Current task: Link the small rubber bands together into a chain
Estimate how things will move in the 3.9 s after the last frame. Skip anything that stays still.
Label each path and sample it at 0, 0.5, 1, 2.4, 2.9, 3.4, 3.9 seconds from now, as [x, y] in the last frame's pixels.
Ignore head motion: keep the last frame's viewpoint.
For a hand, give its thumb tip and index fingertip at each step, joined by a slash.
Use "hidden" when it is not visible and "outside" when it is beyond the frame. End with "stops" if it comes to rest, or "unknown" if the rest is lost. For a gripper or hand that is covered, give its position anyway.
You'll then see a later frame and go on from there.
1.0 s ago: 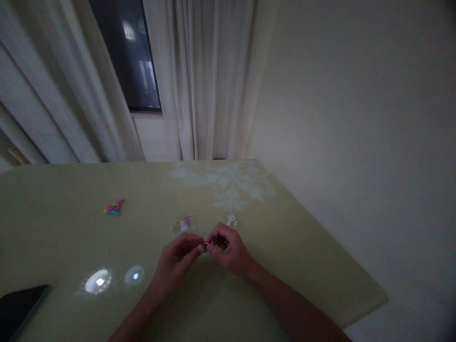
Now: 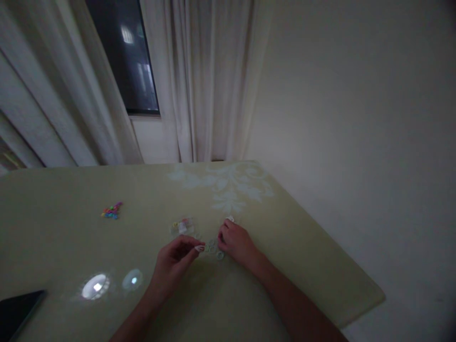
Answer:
left hand: [200, 247]/[199, 247] [200, 249]/[200, 244] [195, 243]/[195, 238] [160, 248]/[178, 237] [167, 240]/[175, 233] [199, 254]/[205, 258] [194, 255]/[200, 261]
right hand: [220, 237]/[220, 238] [203, 248]/[205, 249] [203, 243]/[205, 244] [226, 237]/[222, 237] [233, 239]/[230, 239] [227, 246]/[226, 246] [225, 230]/[229, 233]

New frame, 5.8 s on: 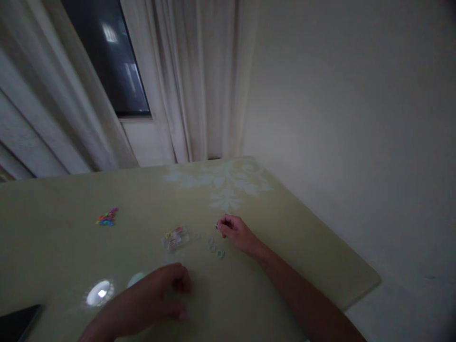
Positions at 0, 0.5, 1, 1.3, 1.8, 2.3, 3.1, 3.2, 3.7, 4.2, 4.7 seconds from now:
bunch of pale blue rubber bands: [217, 227] [216, 227] [216, 227] [213, 230] [209, 236] [199, 233] [207, 243] [207, 243] [193, 235] [168, 222] [174, 226]
right hand: [215, 226]/[219, 230] [214, 225]/[218, 230] [215, 225]/[218, 229] [214, 227]/[217, 231] [208, 237]/[210, 239] [221, 254]/[217, 252] [212, 241]/[214, 239] [211, 240]/[213, 238] [221, 247]/[219, 245] [224, 259]/[222, 256] [224, 258]/[222, 256]

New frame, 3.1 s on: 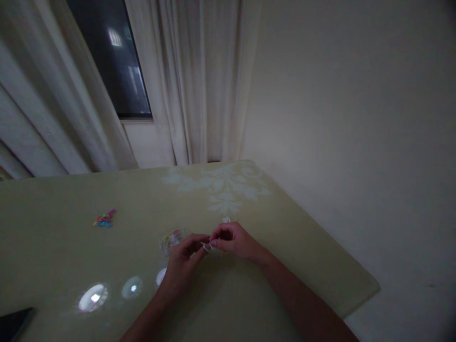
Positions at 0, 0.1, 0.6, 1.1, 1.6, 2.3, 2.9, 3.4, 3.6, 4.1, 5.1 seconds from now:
bunch of pale blue rubber bands: [206, 247] [206, 246] [191, 238] [167, 225] [172, 229] [184, 233] [193, 241] [205, 249] [203, 248] [196, 241] [201, 244]
left hand: [209, 245]/[210, 241] [209, 245]/[211, 240] [195, 236]/[192, 234] [171, 225]/[167, 224] [174, 229]/[174, 225] [184, 232]/[184, 228] [193, 238]/[194, 238] [202, 246]/[205, 245] [202, 246]/[205, 245] [196, 241]/[201, 237] [200, 244]/[203, 242]
right hand: [210, 245]/[212, 243] [210, 244]/[212, 242] [219, 251]/[217, 249] [222, 263]/[221, 260] [222, 262]/[220, 260] [213, 251]/[210, 250] [214, 247]/[215, 245] [206, 246]/[207, 247] [204, 243]/[205, 246] [213, 251]/[212, 250] [211, 243]/[212, 243]

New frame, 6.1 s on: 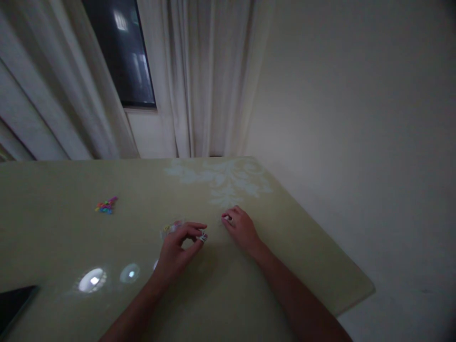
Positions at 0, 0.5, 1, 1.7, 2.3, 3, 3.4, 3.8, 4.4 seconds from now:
bunch of pale blue rubber bands: [203, 237] [210, 246] [209, 243] [223, 260] [210, 240] [199, 236] stops
left hand: [203, 237]/[202, 238] [208, 245]/[216, 242] [209, 242]/[209, 243] [220, 258]/[228, 257] [208, 240]/[213, 236] [200, 236]/[203, 230] [201, 235]/[201, 233] [199, 233]/[201, 229] [200, 232]/[201, 228]
right hand: [223, 219]/[221, 218] [220, 221]/[218, 222] [214, 233]/[216, 231] [211, 233]/[210, 232] [204, 240]/[203, 241] [204, 231]/[205, 235] [199, 238]/[203, 233] [199, 236]/[202, 232] [201, 235]/[199, 232]

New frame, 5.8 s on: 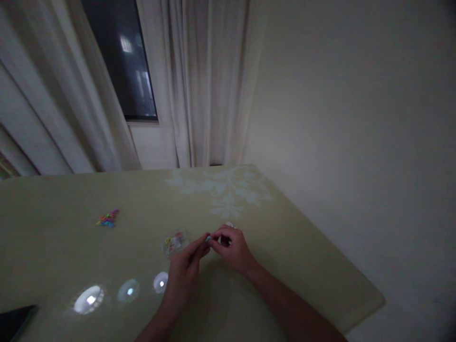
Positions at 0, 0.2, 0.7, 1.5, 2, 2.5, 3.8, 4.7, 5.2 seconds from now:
clear plastic box of rubber bands: [175, 243] [174, 244] [172, 247] [188, 251] [206, 251] [208, 252] [252, 209] stops
clear lid with white cartoon print: [229, 224] [229, 224] [229, 224] [230, 227] [212, 249] [209, 249] [252, 206] stops
bunch of pale blue rubber bands: [208, 238] [210, 239] [180, 241] hidden hidden hidden hidden hidden hidden
left hand: [206, 245]/[210, 235] [192, 236]/[196, 226] [172, 252]/[169, 228] [185, 261]/[183, 242] [200, 261]/[202, 236] [203, 260]/[208, 241] [224, 305]/[227, 289] [207, 285]/[196, 232] [216, 321]/[198, 237]
right hand: [207, 241]/[209, 241] [209, 240]/[211, 241] [182, 241]/[181, 240] [224, 236]/[223, 217] [213, 261]/[206, 243] [213, 255]/[205, 242] [184, 328]/[180, 254] [204, 288]/[203, 227] [207, 330]/[197, 236]

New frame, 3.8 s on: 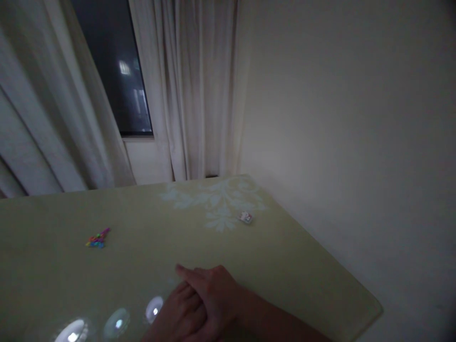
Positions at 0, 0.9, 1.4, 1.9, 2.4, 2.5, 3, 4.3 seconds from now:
clear plastic box of rubber bands: [246, 219] [246, 219] [246, 219] [246, 219] [245, 220] [229, 234] [195, 282] [196, 279]
clear lid with white cartoon print: [246, 217] [246, 217] [246, 217] [246, 217] [244, 217] [228, 231] [195, 278] [196, 274]
left hand: [219, 326]/[222, 308] [201, 305]/[190, 247] outside/[192, 252] unknown
right hand: outside/[173, 273] [199, 309]/[197, 242] outside/[191, 251] [195, 327]/[190, 260] [244, 226]/[243, 215] [235, 235]/[231, 224] [200, 301]/[193, 263] [196, 299]/[192, 262]

